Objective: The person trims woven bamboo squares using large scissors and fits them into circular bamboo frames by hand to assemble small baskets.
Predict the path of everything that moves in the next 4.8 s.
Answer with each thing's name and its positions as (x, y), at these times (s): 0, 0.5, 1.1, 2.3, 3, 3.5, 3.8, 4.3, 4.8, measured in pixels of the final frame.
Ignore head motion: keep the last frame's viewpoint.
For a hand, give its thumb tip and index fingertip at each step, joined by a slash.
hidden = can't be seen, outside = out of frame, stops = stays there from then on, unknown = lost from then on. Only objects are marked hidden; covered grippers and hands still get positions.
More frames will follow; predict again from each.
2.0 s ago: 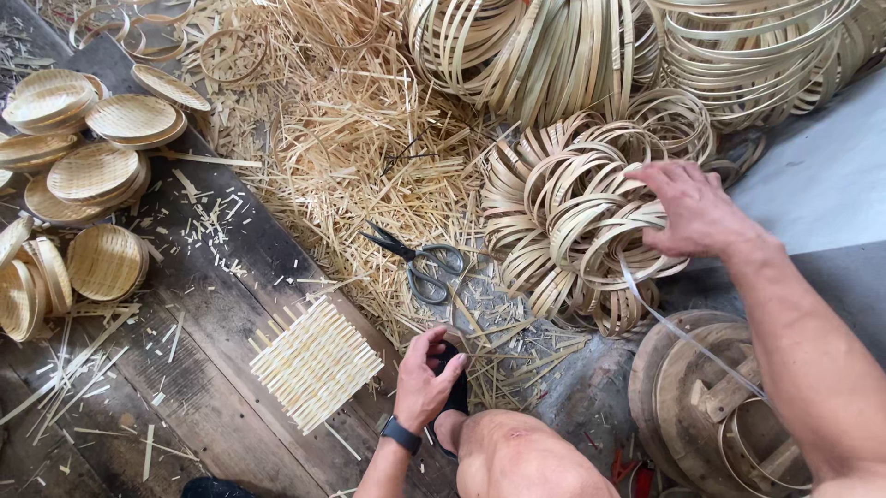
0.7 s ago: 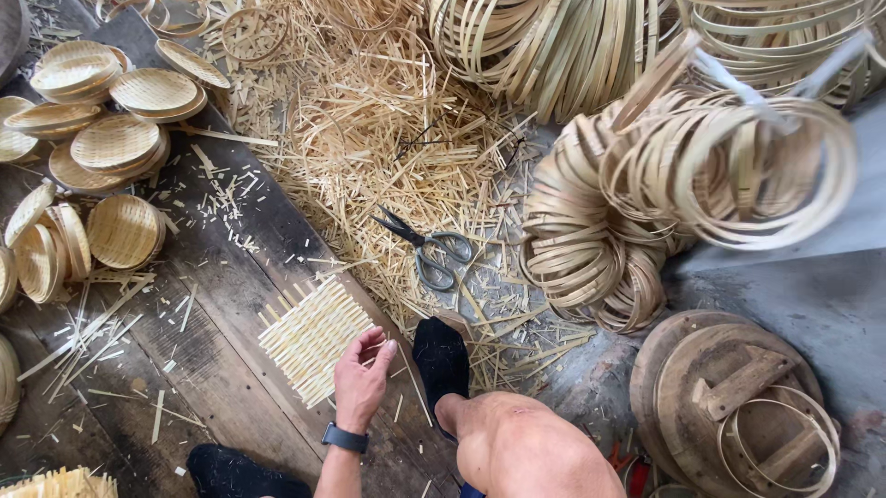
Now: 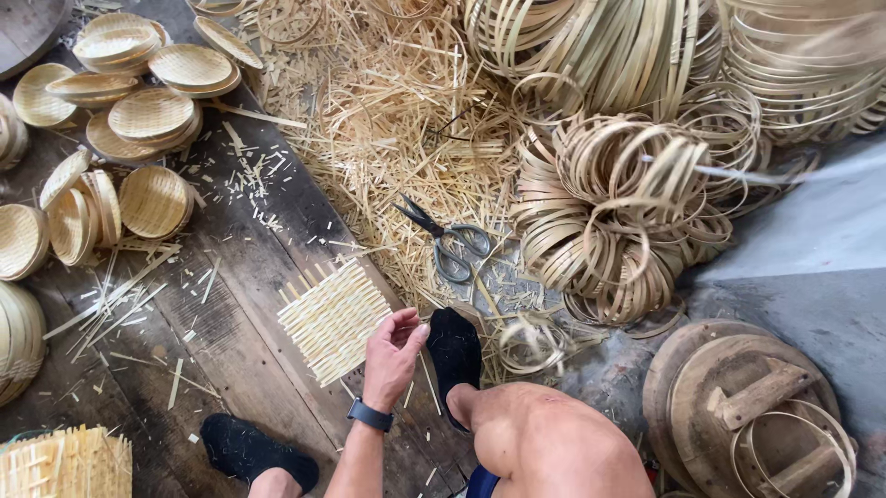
small bunch of bamboo rings: hidden (496, 187) (477, 192) stops
bamboo ring frame: hidden (502, 194) (466, 211) (385, 393) (295, 333) (296, 337) (319, 355) (331, 341) (340, 342)
left hand: (423, 329)/(416, 313) (369, 353)/(358, 341) (440, 259)/(424, 252) (263, 308)/(344, 334) (209, 338)/(246, 336) (226, 345)/(252, 356) (261, 331)/(265, 356) (290, 351)/(288, 349) (307, 360)/(301, 358)
right hand: (658, 151)/(674, 127) (510, 177)/(530, 176) (482, 212)/(488, 233) (340, 356)/(335, 348) (305, 304)/(309, 306) (339, 283)/(330, 313) (328, 297)/(354, 314) (355, 312)/(362, 305) (364, 316)/(367, 308)

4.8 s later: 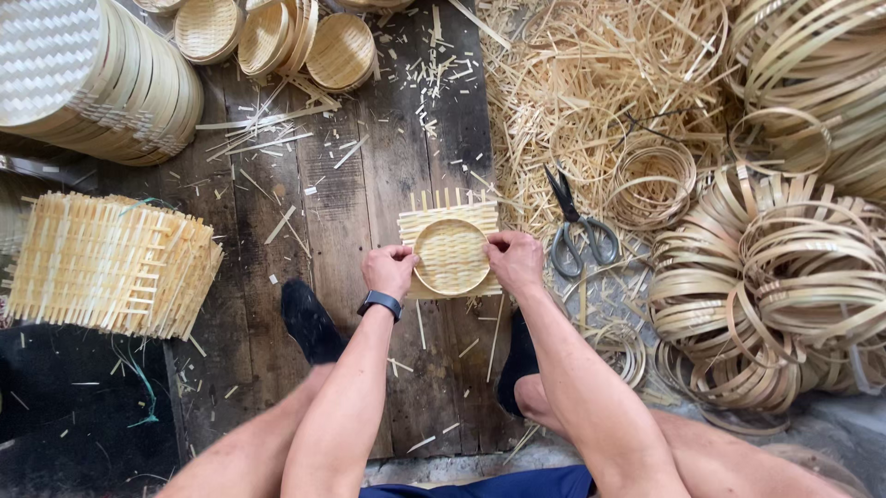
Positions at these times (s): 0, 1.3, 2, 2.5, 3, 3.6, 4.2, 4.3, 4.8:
large scissors: (574, 223) (574, 223) (574, 223) (574, 223) (574, 223) (562, 227) (550, 255) stops
woven bamboo square: (450, 250) (467, 255) (463, 250) (456, 255) (452, 265) (440, 256) (460, 234) stops
bamboo ring frame: (451, 256) (463, 260) (462, 253) (454, 258) (451, 267) (440, 256) (460, 234) stops
round wooden mold: hidden hidden hidden hidden hidden (437, 256) (463, 236) stops
left hand: (415, 257)/(409, 252) (466, 222)/(469, 215) (463, 213)/(459, 213) (472, 220)/(456, 222) (478, 234)/(473, 225) (452, 302)/(449, 293) (482, 247)/(477, 207) (479, 252)/(462, 208) (481, 256)/(456, 221)
right hand: (487, 245)/(492, 238) (455, 290)/(456, 306) (469, 280)/(465, 299) (632, 154)/(640, 159) (751, 334)/(760, 315) (564, 265)/(585, 239) (544, 273)/(565, 270) (531, 268)/(543, 270) (545, 268)/(570, 255)

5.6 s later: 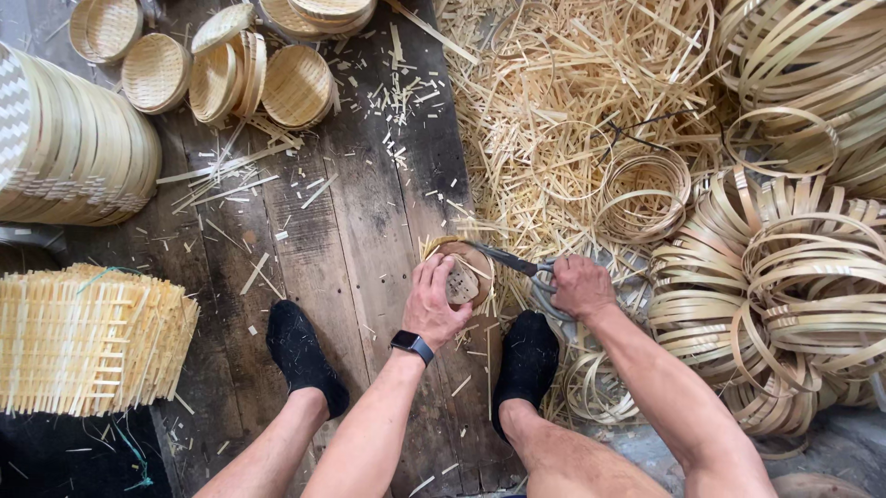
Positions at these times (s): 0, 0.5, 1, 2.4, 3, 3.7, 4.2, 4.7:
large scissors: (534, 271) (538, 264) (542, 267) (518, 261) (529, 264) (526, 263) (538, 264) (565, 253)
woven bamboo square: (457, 275) (458, 272) (464, 276) (460, 278) (459, 283) (462, 288) (462, 292) (472, 295)
bamboo ring frame: (457, 275) (458, 272) (464, 276) (460, 278) (459, 283) (462, 288) (462, 292) (472, 295)
round wooden mold: (460, 279) (460, 274) (465, 278) (462, 282) (461, 285) (466, 291) (466, 297) (474, 298)
left hand: (466, 303)/(450, 260) (471, 304)/(455, 254) (470, 296)/(454, 256) (470, 310)/(482, 288) (471, 305)/(449, 262) (461, 314)/(475, 276) (469, 318)/(469, 284) (443, 284)/(440, 277)
right hand: (559, 274)/(566, 275) (556, 265)/(566, 265) (557, 276)/(575, 269) (539, 268)/(551, 261) (565, 268)/(564, 263) (546, 272)/(562, 263) (549, 279)/(570, 277) (492, 277)/(495, 266)

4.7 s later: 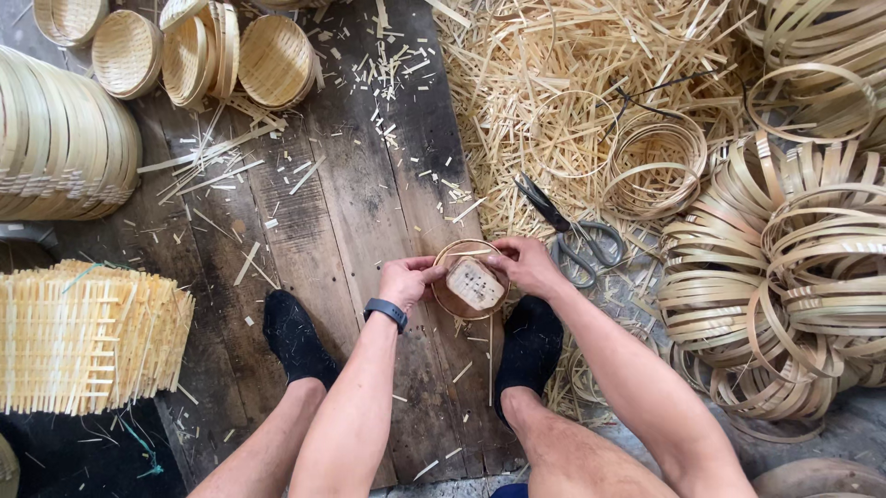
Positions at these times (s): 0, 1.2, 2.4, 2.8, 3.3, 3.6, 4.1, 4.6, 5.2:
woven bamboo square: (469, 279) (462, 279) (406, 269) outside outside stops
bamboo ring frame: (469, 279) (462, 279) (406, 269) outside outside stops
round wooden mold: (472, 282) (461, 279) (494, 301) (492, 299) (444, 291) (438, 277) (444, 274) (437, 268) hidden
small stack of woven squares: (64, 338) (64, 338) (64, 338) (64, 338) (64, 338) (68, 325) (80, 304) (245, 242) (256, 234)
woven bamboo square: hidden hidden hidden hidden hidden hidden hidden (239, 248) (437, 279)
left hand: (441, 268)/(438, 260) (446, 303)/(450, 297) (368, 252)/(365, 246) (314, 184)/(333, 185) (403, 279)/(394, 265) (156, 305)/(33, 281) (80, 311)/(58, 300) (284, 274)/(287, 272) (460, 360)/(448, 316)
right hand: (490, 260)/(494, 248) (493, 291)/(495, 291) (508, 300)/(495, 298) (504, 297)/(494, 296) (465, 278)/(463, 272) (469, 280)/(464, 274) (477, 283)/(471, 281) (474, 282)/(470, 288) (476, 275)/(479, 264)

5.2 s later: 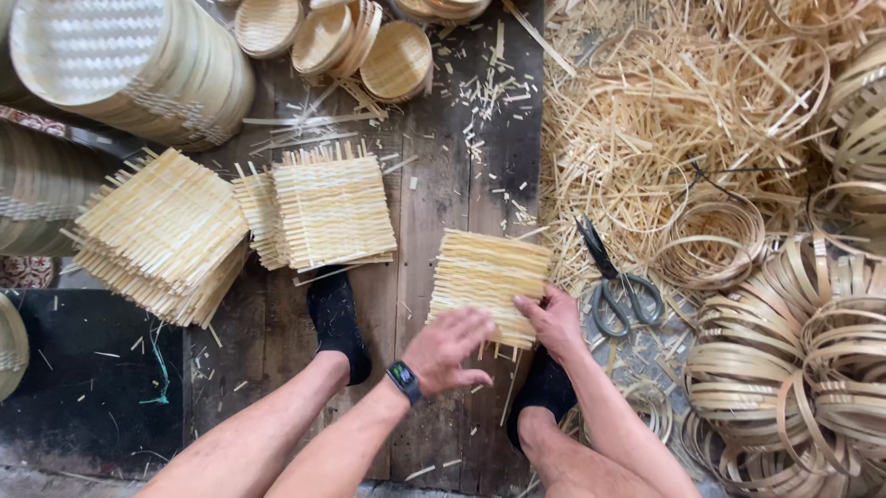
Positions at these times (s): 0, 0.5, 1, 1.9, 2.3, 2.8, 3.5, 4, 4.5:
bamboo ring frame: hidden hidden (707, 229) (529, 364) (495, 296) (480, 309) (488, 285) (484, 285) (499, 275)
left hand: (489, 371)/(488, 326) (449, 285)/(444, 278) (428, 260)/(401, 236) (469, 222)/(466, 301) (431, 235)/(460, 267) (455, 247)/(450, 272) (450, 276)/(445, 271) (448, 278)/(441, 275) (462, 270)/(451, 263)
right hand: (515, 299)/(518, 290) (514, 290)/(521, 281) (619, 223)/(627, 218) (497, 300)/(505, 292) (518, 255)/(516, 243) (525, 261)/(532, 296) (524, 285)/(529, 269) (520, 282)/(529, 275) (536, 271)/(540, 270)

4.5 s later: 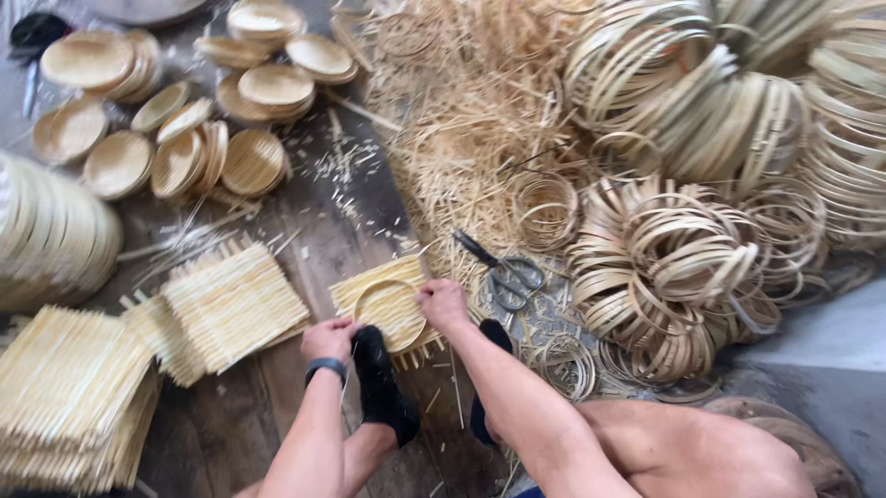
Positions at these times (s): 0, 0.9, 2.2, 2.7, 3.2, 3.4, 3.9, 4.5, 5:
large scissors: (497, 267) (497, 267) (497, 267) (486, 282) (481, 296) (480, 318) (462, 308) (450, 299) (458, 300)
round wooden mold: hidden hidden hidden (392, 323) (383, 306) (389, 311) (394, 315) stops
left hand: (358, 325)/(347, 323) (384, 285)/(383, 274) (384, 272)/(376, 274) (392, 359)/(395, 347) (407, 319)/(393, 289) (410, 328)/(402, 289) (413, 331)/(383, 293) (415, 329)/(397, 286) (410, 332)/(392, 292)
right hand: (418, 296)/(421, 295) (405, 333)/(416, 353) (411, 274)/(420, 281) (506, 305)/(507, 290) (494, 331)/(497, 312) (479, 338)/(498, 326) (478, 314)/(482, 303) (470, 308)/(476, 292) (483, 307)/(482, 294)

